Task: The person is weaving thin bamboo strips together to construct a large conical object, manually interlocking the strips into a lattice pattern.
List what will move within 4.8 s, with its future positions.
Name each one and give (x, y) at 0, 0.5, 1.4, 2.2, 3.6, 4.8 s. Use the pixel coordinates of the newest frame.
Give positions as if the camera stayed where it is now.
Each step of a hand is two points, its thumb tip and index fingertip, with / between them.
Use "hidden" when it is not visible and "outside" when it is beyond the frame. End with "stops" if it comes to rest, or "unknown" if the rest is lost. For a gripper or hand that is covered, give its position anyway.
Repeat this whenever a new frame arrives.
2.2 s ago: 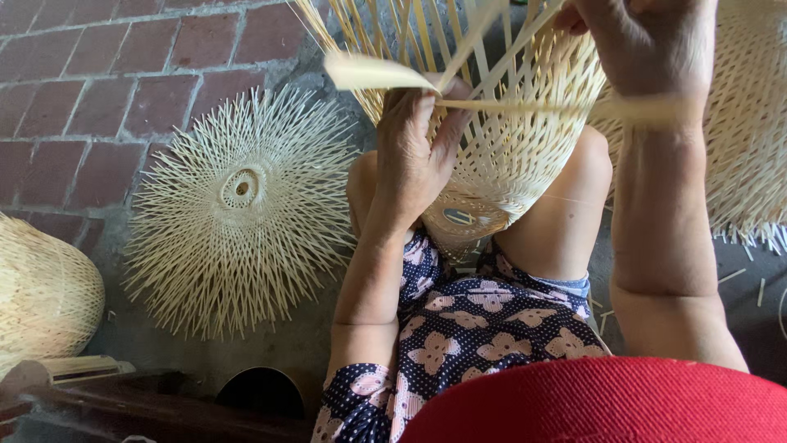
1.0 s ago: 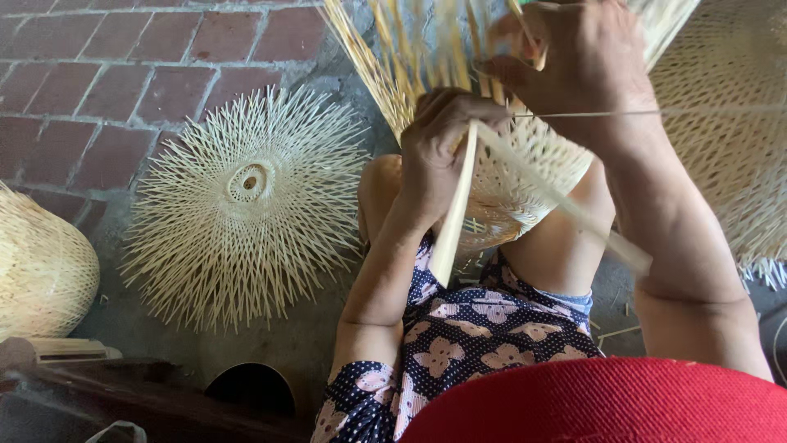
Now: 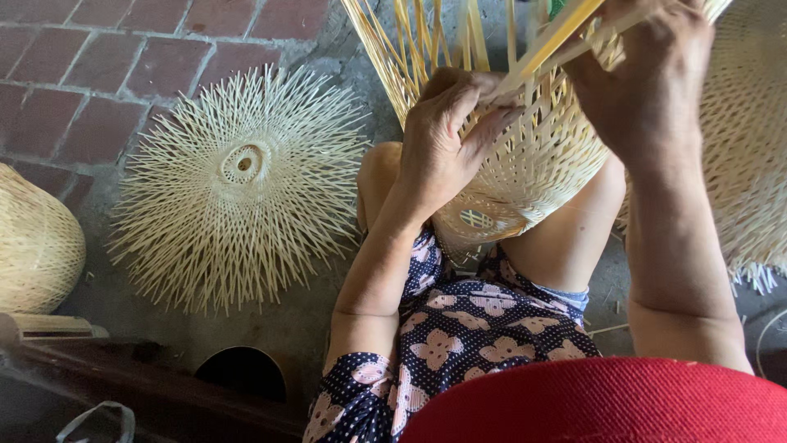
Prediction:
conical woven bamboo basket with loose strips: (514, 126) (506, 118) (522, 123) (538, 129) (527, 131) (530, 127)
left hand: (514, 109)/(505, 86) (466, 72)/(457, 68) (475, 102)/(474, 90) (543, 134)/(537, 110) (538, 119)/(535, 97) (530, 114)/(526, 108)
right hand: (567, 46)/(593, 20) (620, 40)/(615, 32) (614, 47)/(612, 56) (607, 63)/(620, 63) (578, 91)/(603, 72) (573, 81)/(598, 47)

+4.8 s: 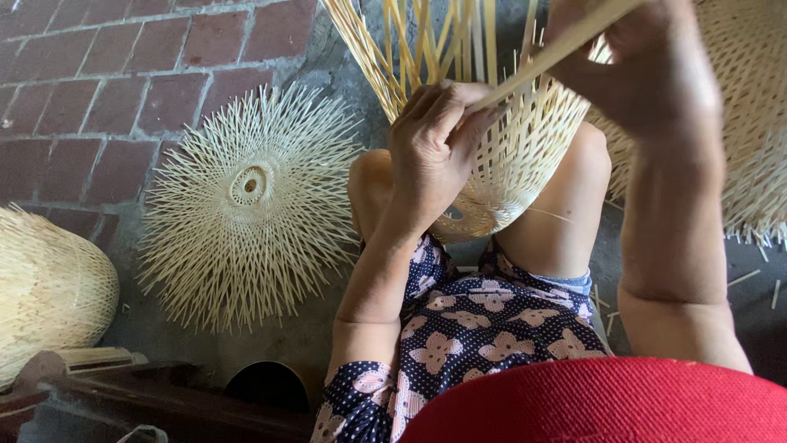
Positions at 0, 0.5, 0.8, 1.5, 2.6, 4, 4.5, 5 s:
conical woven bamboo basket with loose strips: (496, 123) (489, 123) (488, 118) (481, 119) (485, 119) (483, 124) (478, 124) (484, 118)
left hand: (496, 108)/(489, 104) (496, 106)/(484, 101) (495, 99)/(483, 89) (462, 92)/(435, 55) (485, 102)/(462, 78) (494, 107)/(480, 95) (493, 106)/(484, 103) (477, 100)/(465, 70)
right hand: (532, 71)/(550, 32) (554, 72)/(566, 63) (526, 50)/(537, 36) (571, 26)/(591, 20) (602, 19)/(611, 22) (530, 18)/(549, 14) (491, 62)/(510, 43) (535, 38)/(546, 23)

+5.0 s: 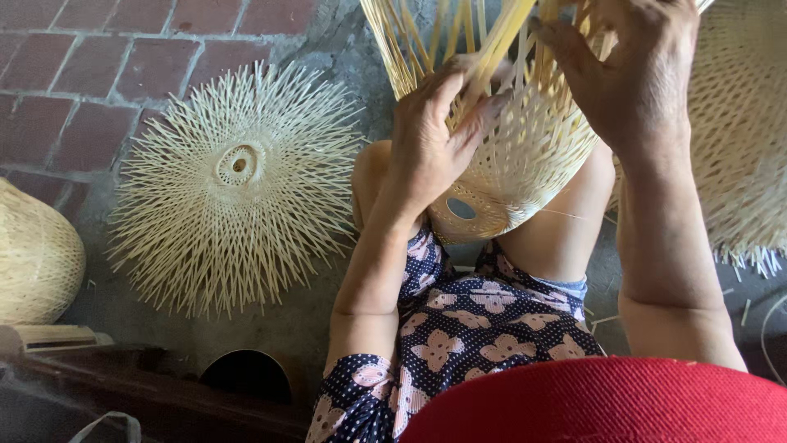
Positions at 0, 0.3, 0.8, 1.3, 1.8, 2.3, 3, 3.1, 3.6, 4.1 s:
left hand: (502, 102)/(497, 70) (505, 99)/(506, 73) (505, 96)/(502, 82) (502, 97)/(502, 87) (502, 101)/(498, 91) (499, 93)/(493, 70) (498, 91)/(490, 88) (504, 86)/(499, 84) (495, 88)/(491, 72) (519, 77)/(511, 33)
right hand: (567, 47)/(580, 33) (586, 45)/(605, 17) (548, 68)/(565, 16) (517, 55)/(536, 44) (518, 69)/(523, 46) (539, 75)/(548, 74) (545, 98)/(547, 58) (546, 67)/(546, 46) (529, 45)/(545, 48) (618, 38)/(620, 31)

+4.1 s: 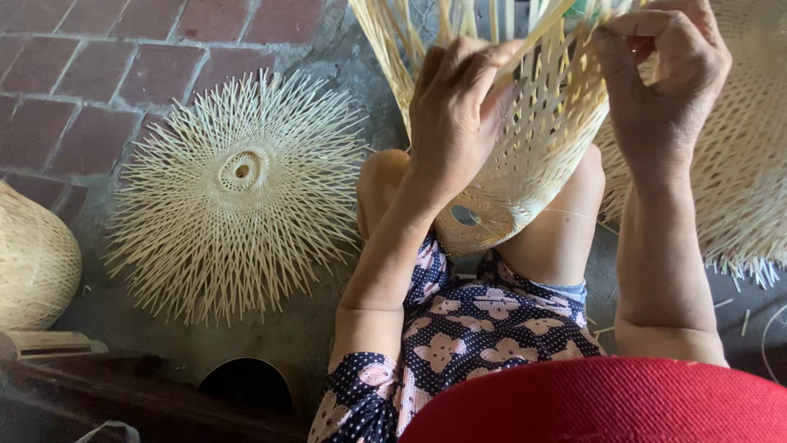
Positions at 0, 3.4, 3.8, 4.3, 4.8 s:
left hand: (519, 84)/(512, 42) (462, 68)/(431, 22) (416, 65)/(406, 40) (477, 107)/(446, 95) (480, 135)/(461, 89)
right hand: (612, 49)/(614, 42) (569, 16)/(579, 26) (592, 18)/(604, 38) (643, 5)/(640, 20) (597, 26)/(593, 48)

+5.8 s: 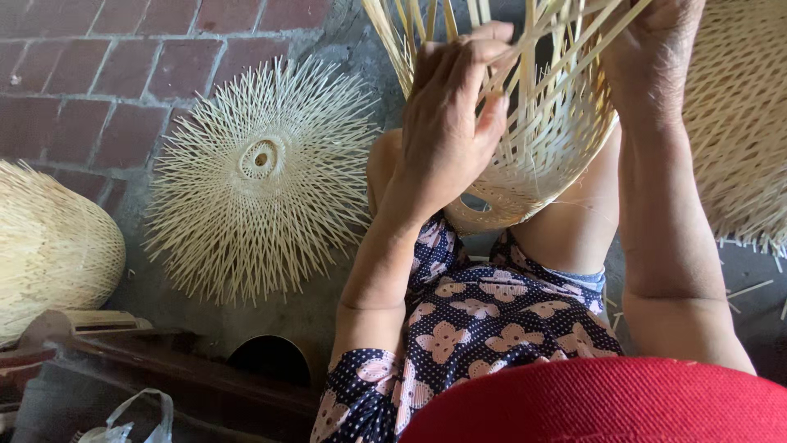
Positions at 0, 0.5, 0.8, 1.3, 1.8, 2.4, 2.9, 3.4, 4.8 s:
conical woven bamboo basket with loose strips: (516, 113) (524, 110) (513, 113) (513, 117) (518, 114) (516, 115) (509, 112) (508, 115) (501, 115)
left hand: (506, 89)/(506, 35) (513, 112)/(508, 99) (519, 100)/(520, 61) (513, 101)/(523, 90) (521, 95)/(528, 104) (517, 107)/(520, 91) (502, 92)/(508, 76) (505, 96)/(519, 94) (488, 107)/(483, 65)
right hand: outside/(606, 22) outside/(587, 20) (591, 3)/(592, 20) (590, 4)/(589, 13) (574, 19)/(600, 31) (541, 60)/(555, 37) (563, 13)/outside (520, 36)/(542, 29) (538, 15)/outside

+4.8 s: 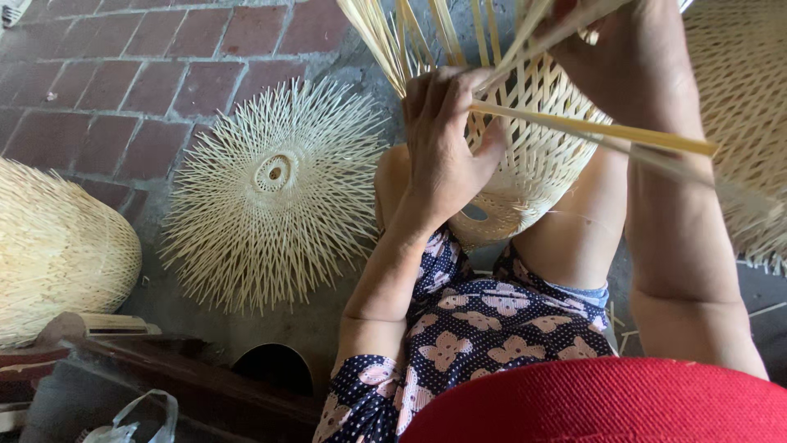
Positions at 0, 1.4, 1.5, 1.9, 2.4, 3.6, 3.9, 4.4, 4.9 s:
left hand: (492, 116)/(487, 76) (496, 102)/(502, 90) (495, 102)/(502, 89) (491, 104)/(501, 98) (499, 88)/(476, 62) (492, 96)/(480, 83) (428, 62)/(403, 29) (435, 74)/(425, 55) (470, 101)/(453, 106)
right hand: (538, 30)/(544, 15) (551, 32)/(567, 5) (536, 32)/(557, 2) (502, 57)/(532, 28) (564, 37)/(566, 21) (532, 55)/(537, 54) (567, 22)/(565, 14) (579, 17)/(594, 20) outside/(634, 11)

